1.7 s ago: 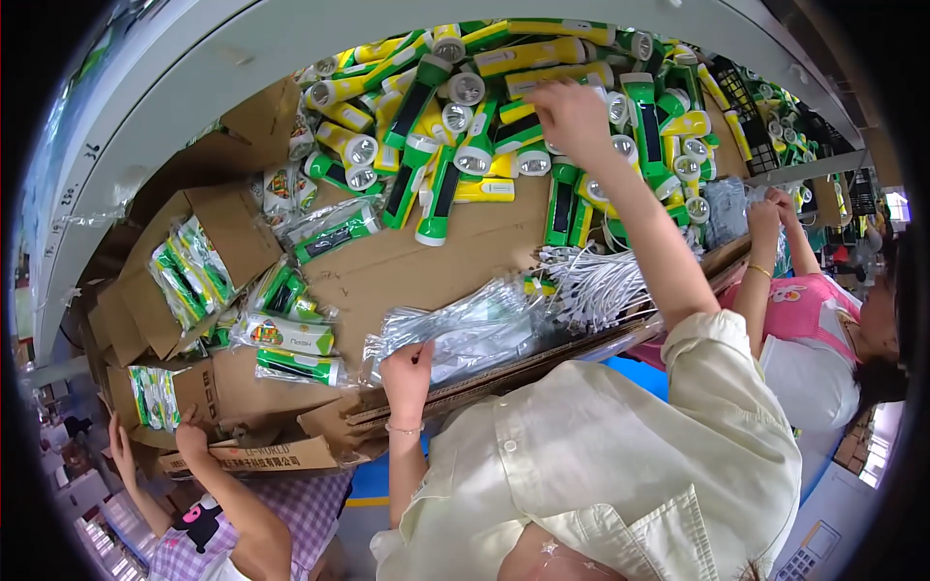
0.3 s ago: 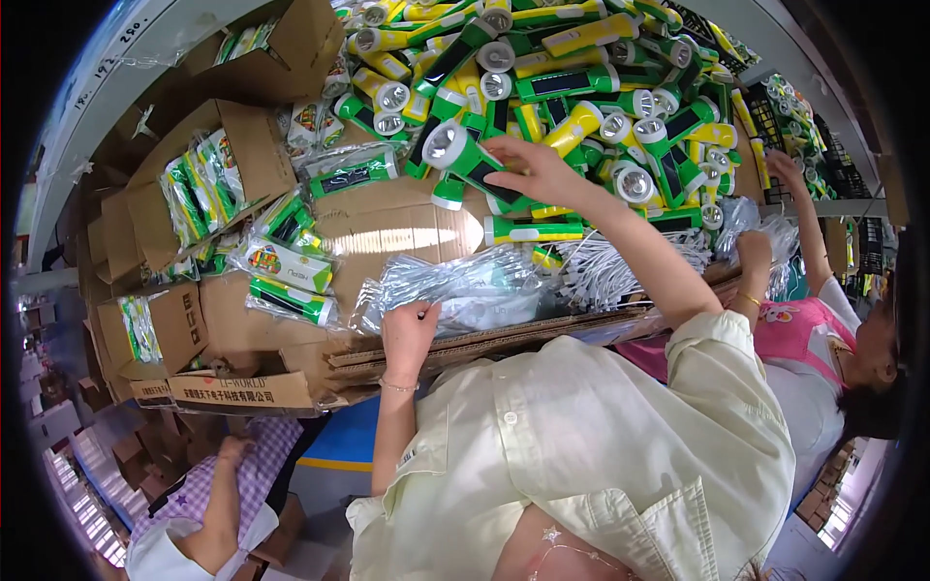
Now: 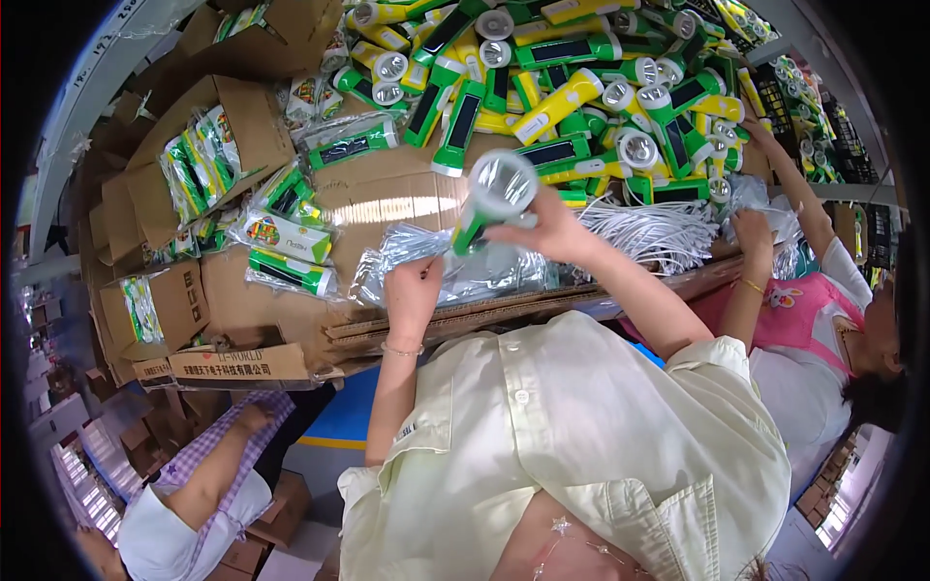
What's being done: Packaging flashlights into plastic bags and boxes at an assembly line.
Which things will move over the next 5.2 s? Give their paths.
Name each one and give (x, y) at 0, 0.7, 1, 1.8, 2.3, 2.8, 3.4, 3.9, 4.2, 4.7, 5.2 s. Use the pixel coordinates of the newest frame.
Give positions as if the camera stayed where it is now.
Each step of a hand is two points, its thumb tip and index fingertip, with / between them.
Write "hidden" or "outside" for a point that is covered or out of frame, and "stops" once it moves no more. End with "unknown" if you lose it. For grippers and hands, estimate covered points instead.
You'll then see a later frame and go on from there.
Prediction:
green and yellow flashlight: (491, 200) (474, 259) (486, 268) (484, 271) (490, 268) (484, 267) (463, 271) (276, 236) (366, 249) stops
clear plastic bag: (450, 261) (470, 254) (483, 261) (477, 267) (481, 265) (470, 256) (455, 267) (272, 233) (361, 249) stops
white charging cable: hidden hidden hidden (568, 221) (464, 197) (485, 239) hidden hidden hidden hidden hidden
green and yellow flashlight: (539, 200) (539, 200) (539, 200) (539, 200) (539, 200) (539, 200) (539, 200) (525, 201) (518, 189) (497, 258) (502, 278)
left hand: (440, 261)/(432, 267) (435, 257)/(432, 256) (430, 261)/(425, 260) (426, 260)/(421, 260) (433, 261)/(428, 258) (443, 267)/(441, 259) (399, 272)/(403, 271) (227, 263)/(219, 264) (318, 229)/(299, 209) (468, 247)/(465, 186) (449, 271)/(460, 194)
right hand: (494, 233)/(490, 186) (493, 266)/(474, 245) (546, 248)/(536, 236) (559, 255)/(562, 251) (512, 198)/(508, 186) (514, 249)/(516, 246) (450, 259)/(455, 252) (529, 217)/(531, 193) (517, 220)/(524, 182) (513, 224)/(484, 249) (509, 266)/(480, 272)

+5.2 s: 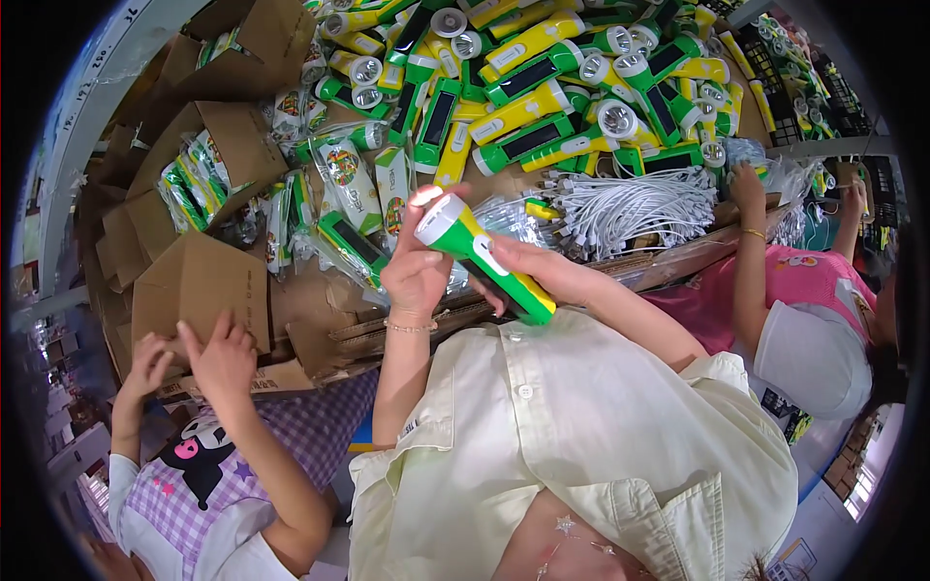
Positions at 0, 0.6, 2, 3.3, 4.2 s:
green and yellow flashlight: (487, 261) (484, 275) (506, 136) (461, 169) (461, 169)
left hand: (433, 260)/(438, 184) (455, 264)/(442, 177) (445, 237)/(434, 209) (403, 227)/(417, 229) (474, 251)/(466, 246)
right hand: (493, 249)/(468, 259) (485, 263)/(467, 250) (514, 160)/(508, 111) (477, 215)/(473, 208) (486, 249)/(477, 242)

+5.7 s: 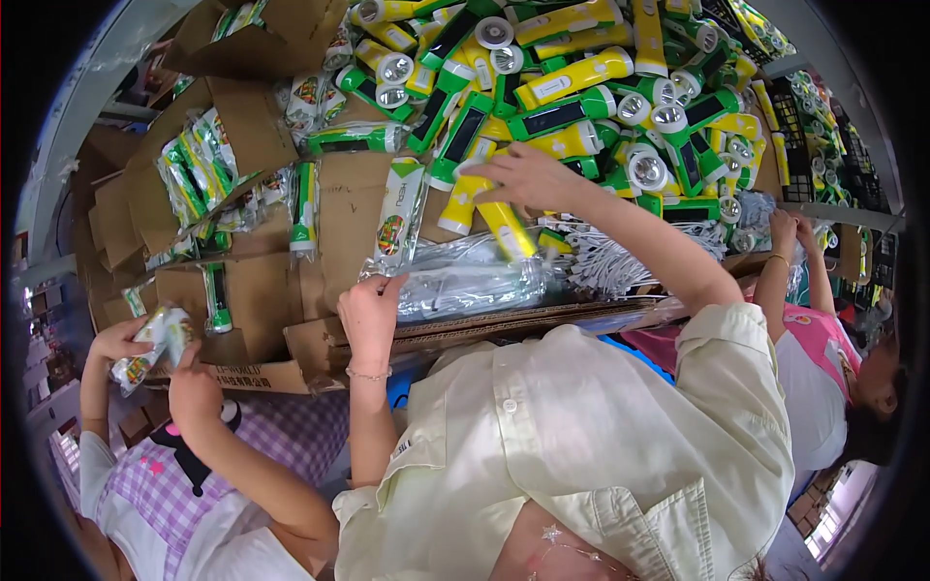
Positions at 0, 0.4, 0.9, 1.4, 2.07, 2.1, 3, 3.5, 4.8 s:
green and yellow flashlight: (501, 218) (468, 131) (478, 286) (524, 278) (498, 276) (496, 279) (476, 279) (422, 249) (472, 169)
clear plastic bag: (462, 273) (460, 278) (479, 278) (514, 272) (491, 270) (489, 273) (468, 273) (412, 250) (481, 183)
white charging cable: hidden hidden hidden hidden (608, 217) (597, 214) (469, 253) hidden hidden
left hand: (401, 275)/(387, 280) (398, 283)/(392, 282) (425, 268)/(427, 258) (462, 274)/(463, 260) (438, 259)/(430, 272) (439, 259)/(430, 271) (430, 277)/(435, 270) (338, 254)/(344, 259) (427, 259)/(424, 235)
right hand: (512, 200)/(480, 202) (495, 181)/(486, 155) (503, 276)/(481, 251) (528, 276)/(526, 261) (637, 221)/(632, 215) (625, 223)/(620, 215) (465, 261)/(472, 248) (498, 223)/(500, 216) (466, 249)/(464, 242)

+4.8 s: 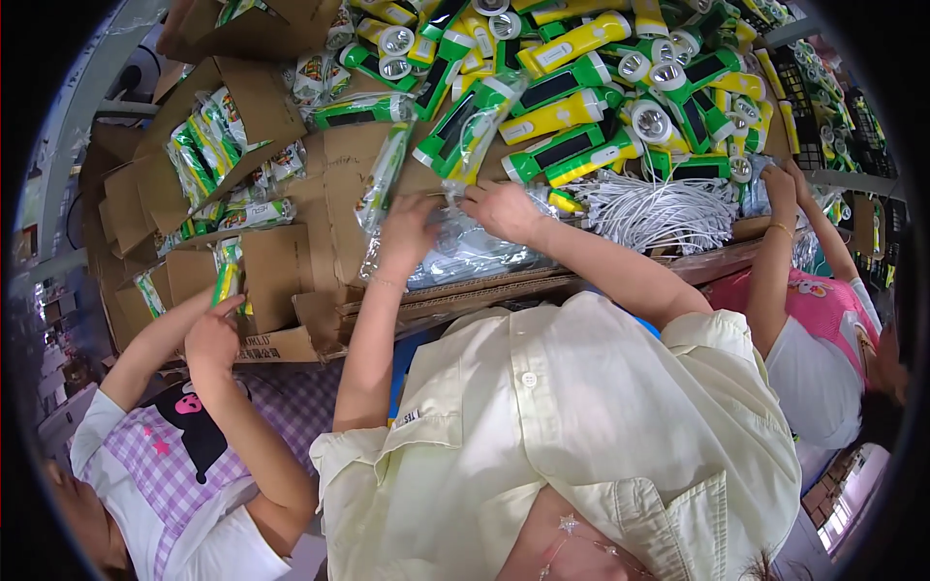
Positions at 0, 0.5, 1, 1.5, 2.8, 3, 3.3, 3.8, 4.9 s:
green and yellow flashlight: (559, 84) (559, 84) (559, 84) (559, 84) (525, 147) (500, 225) (493, 227) (509, 240) (495, 242)
clear plastic bag: (465, 240) (491, 247) (502, 248) (498, 234) (490, 230) (482, 234) (511, 232) (518, 238) (488, 240)
white charging cable: hidden hidden hidden hidden hidden hidden hidden (593, 211) (419, 234)
left hand: (437, 228)/(434, 204) (479, 230)/(475, 224) (490, 239)/(489, 233) (469, 243)/(459, 235) (444, 228)/(438, 230) (446, 227)/(443, 218) (443, 233)/(437, 222) (451, 236)/(447, 228) (452, 230)/(448, 228)
right hand: (477, 215)/(474, 209) (493, 230)/(490, 224) (518, 236)/(506, 232) (539, 247)/(532, 241) (525, 183)/(517, 143) (509, 248)/(486, 217) (502, 235)/(487, 214) (599, 225)/(600, 220) (489, 219)/(485, 210)

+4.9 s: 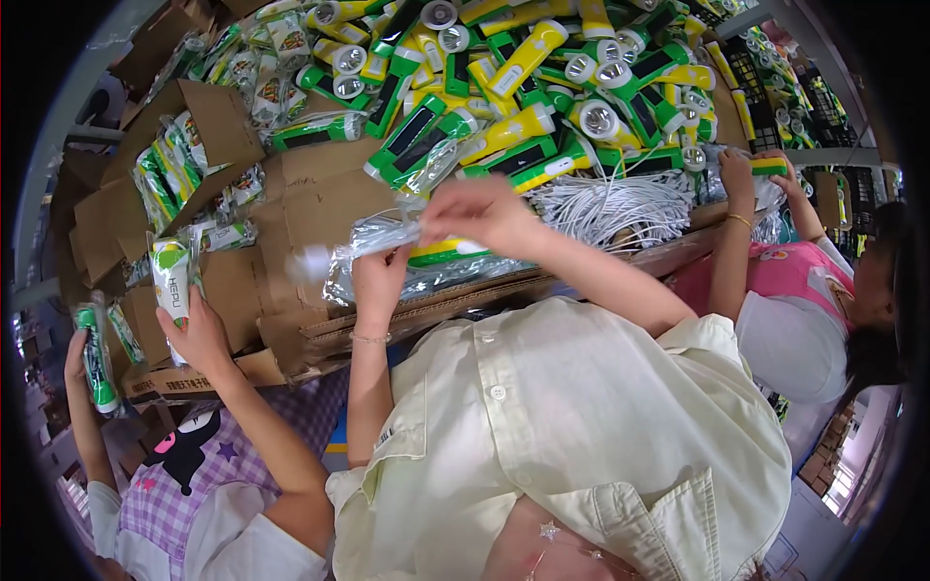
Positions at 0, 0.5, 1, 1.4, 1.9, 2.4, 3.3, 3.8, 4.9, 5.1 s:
green and yellow flashlight: (448, 251) (438, 246) (446, 245) (467, 236) (292, 223) (243, 219) (243, 219) (243, 219) (243, 219) hidden
clear plastic bag: (439, 247) (430, 238) (436, 238) (451, 237) (290, 222) (240, 220) (240, 220) (240, 220) (240, 220) hidden
white charging cable: (371, 247) (445, 221) (450, 226) hidden hidden hidden hidden hidden hidden hidden
clear plastic bag: hidden hidden hidden hidden hidden (424, 258) (440, 244) (448, 235) (453, 255) (448, 253)
left hand: (407, 244)/(403, 244) (399, 246)/(395, 247) (411, 252)/(413, 247) (401, 257)/(406, 257) (226, 247)/(225, 251) (383, 237)/(382, 228) (426, 228)/(424, 221) (423, 245)/(426, 233) (455, 242)/(448, 241) (449, 250)/(440, 249)
right hand: (438, 227)/(434, 219) (480, 220)/(471, 214) (496, 229)/(496, 227) (404, 255)/(405, 246) (432, 201)/(435, 185) (440, 235)/(432, 227) (445, 224)/(445, 217) (478, 219)/(477, 213) (475, 243)/(466, 232) (473, 244)/(467, 238)

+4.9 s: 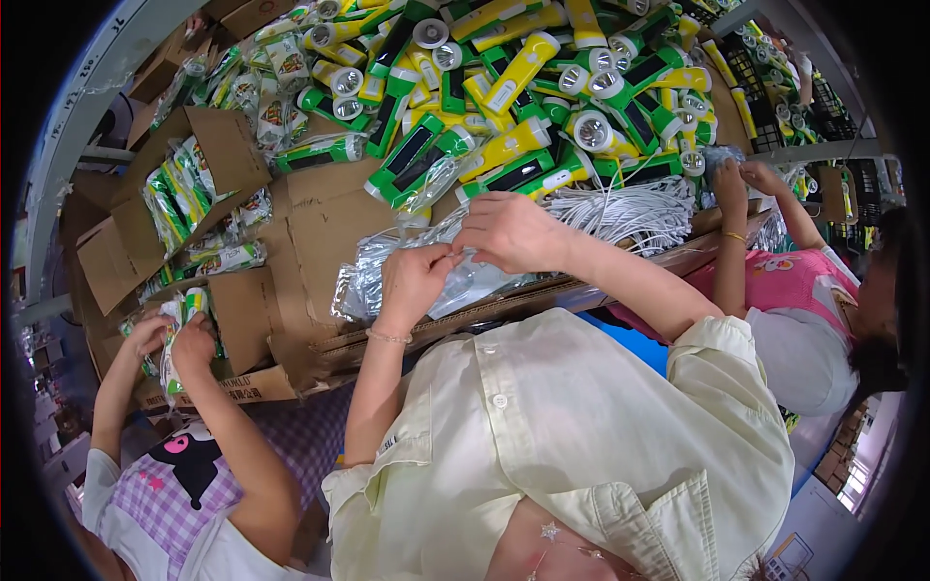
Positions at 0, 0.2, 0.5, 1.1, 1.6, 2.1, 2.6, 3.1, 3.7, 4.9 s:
green and yellow flashlight: (520, 73) (520, 73) (520, 73) (517, 80) (501, 95) (451, 266) (463, 258) (461, 261) (427, 280) (434, 272)
clear plastic bag: (458, 269) (453, 267) (443, 253) (430, 261) (457, 257) (435, 254) (448, 252) (452, 256) (420, 267) (430, 265)
white charging cable: hidden hidden hidden hidden hidden hidden hidden (584, 196) (391, 305) (452, 252)
left hand: (458, 257)/(452, 255) (453, 264)/(445, 263) (414, 267)/(408, 263) (366, 274)/(358, 282) (406, 264)/(400, 274) (423, 273)/(420, 265) (423, 263)/(417, 251) (405, 270)/(400, 266) (394, 268)/(396, 282) (397, 276)/(398, 267)
right hand: (478, 258)/(468, 247) (476, 258)/(470, 252) (496, 250)/(481, 246) (516, 109)/(503, 99) (493, 118)/(483, 82) (472, 270)/(442, 248) (469, 269)/(457, 261) (611, 204)/(609, 202) (440, 276)/(441, 272) (479, 272)/(480, 268)

